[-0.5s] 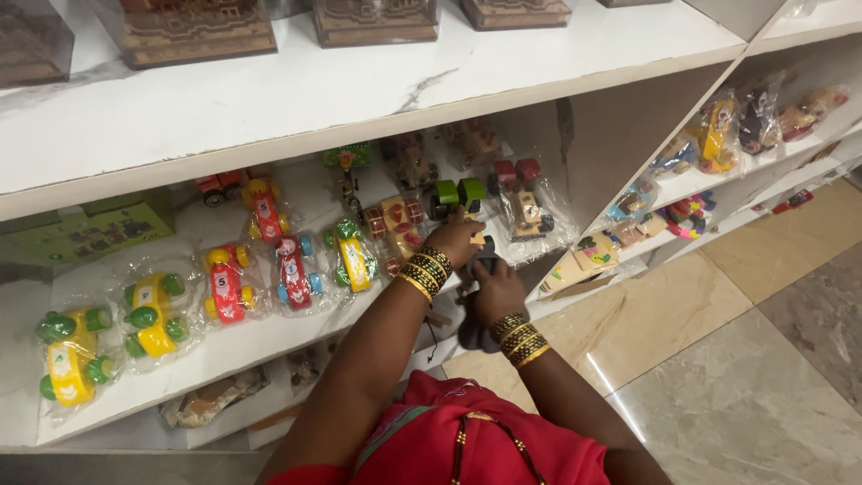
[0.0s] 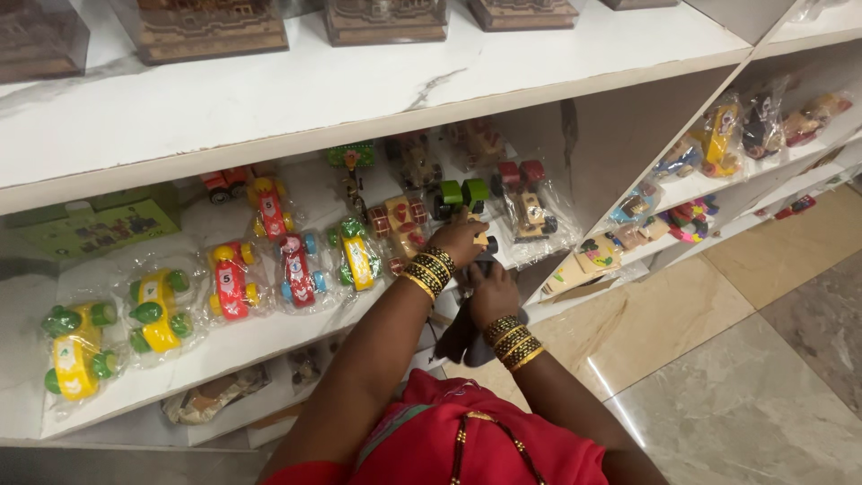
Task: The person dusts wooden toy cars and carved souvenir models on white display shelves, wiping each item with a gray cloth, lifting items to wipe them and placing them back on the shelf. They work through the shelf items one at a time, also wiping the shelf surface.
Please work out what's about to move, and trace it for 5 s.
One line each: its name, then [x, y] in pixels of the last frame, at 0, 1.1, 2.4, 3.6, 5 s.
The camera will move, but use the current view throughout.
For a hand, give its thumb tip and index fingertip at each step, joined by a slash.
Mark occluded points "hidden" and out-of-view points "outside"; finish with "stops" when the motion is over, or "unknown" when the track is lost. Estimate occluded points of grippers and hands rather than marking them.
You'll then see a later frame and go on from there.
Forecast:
gray cloth: [465, 334] [454, 335] [522, 329] [544, 242] [539, 251]
plastic-wrapped wooden toy tractor with red fenders: [528, 205] [528, 205] [528, 205] [508, 194] [514, 202]
left hand: [489, 249]/[496, 218] [490, 248]/[496, 216] [485, 235]/[476, 208] [529, 253]/[523, 231] [525, 255]/[527, 232]
right hand: [480, 277]/[473, 255] [471, 294]/[467, 276] [547, 313]/[540, 301] [517, 165]/[508, 150] [532, 196]/[523, 182]

